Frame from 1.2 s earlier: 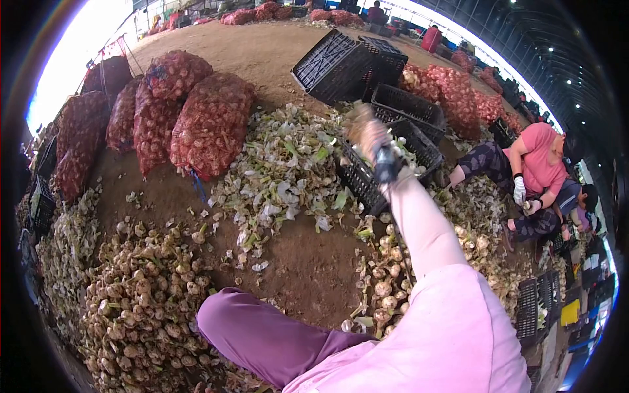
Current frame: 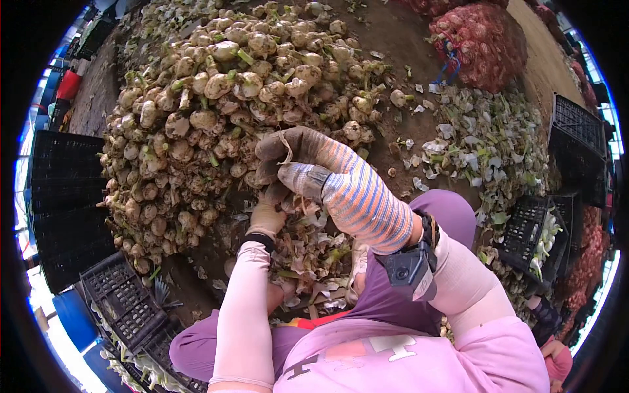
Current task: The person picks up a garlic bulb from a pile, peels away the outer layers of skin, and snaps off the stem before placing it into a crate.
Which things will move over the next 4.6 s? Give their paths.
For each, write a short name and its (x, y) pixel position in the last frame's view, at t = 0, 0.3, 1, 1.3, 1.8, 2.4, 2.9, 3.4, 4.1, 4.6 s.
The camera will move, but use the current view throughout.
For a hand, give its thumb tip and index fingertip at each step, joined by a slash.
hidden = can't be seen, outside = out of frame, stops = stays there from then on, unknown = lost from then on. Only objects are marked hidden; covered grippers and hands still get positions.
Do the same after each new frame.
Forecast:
garlic bulb with green stem: hidden hidden (252, 285) (244, 306) (234, 314) (218, 306) (230, 279) (209, 303) (248, 331) (200, 281)
strip of outer garlic skin: hidden hidden hidden hidden hidden hidden (245, 265) (252, 268) (234, 274) (217, 279)
left hand: (282, 207)/(273, 188) (299, 216)/(287, 194) (280, 287)/(230, 270) (262, 305)/(225, 300) (262, 308)/(206, 310) (222, 333)/(196, 278) (210, 279)/(210, 266) (187, 321)/(179, 290) (226, 331)/(230, 313) (185, 298)/(195, 269)
right hand: (288, 169)/(266, 153) (345, 145)/(314, 125) (250, 271)/(254, 279) (246, 300)/(242, 294) (242, 297)/(226, 286) (242, 292)/(231, 285) (247, 272)/(240, 270) (265, 268)/(237, 255) (273, 331)/(279, 319) (239, 322)/(224, 274)

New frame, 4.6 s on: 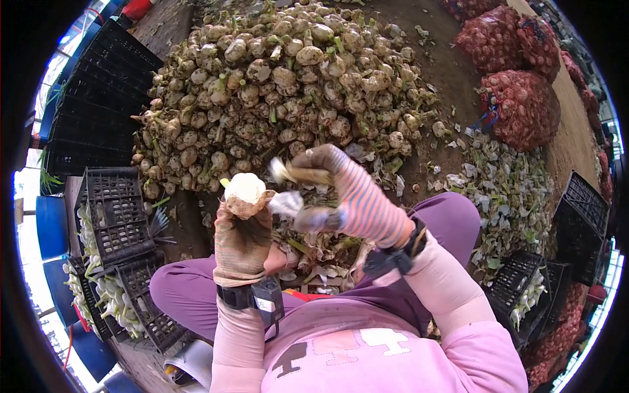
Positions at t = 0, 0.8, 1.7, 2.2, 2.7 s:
garlic bulb with green stem: (246, 194) (264, 197) (97, 235) hidden hidden
unpeeled dirty garlic bulb: (220, 90) (220, 90) (220, 90) (212, 86) (229, 104)
left hand: (224, 203)/(245, 182) (244, 207)/(250, 199) (97, 249)/(99, 242) (216, 102)/(210, 95) (226, 119)/(206, 105)
right hand: (298, 222)/(298, 177) (281, 195)/(278, 180) (286, 248)/(291, 236) (292, 231)/(270, 202) (285, 164)/(288, 146)

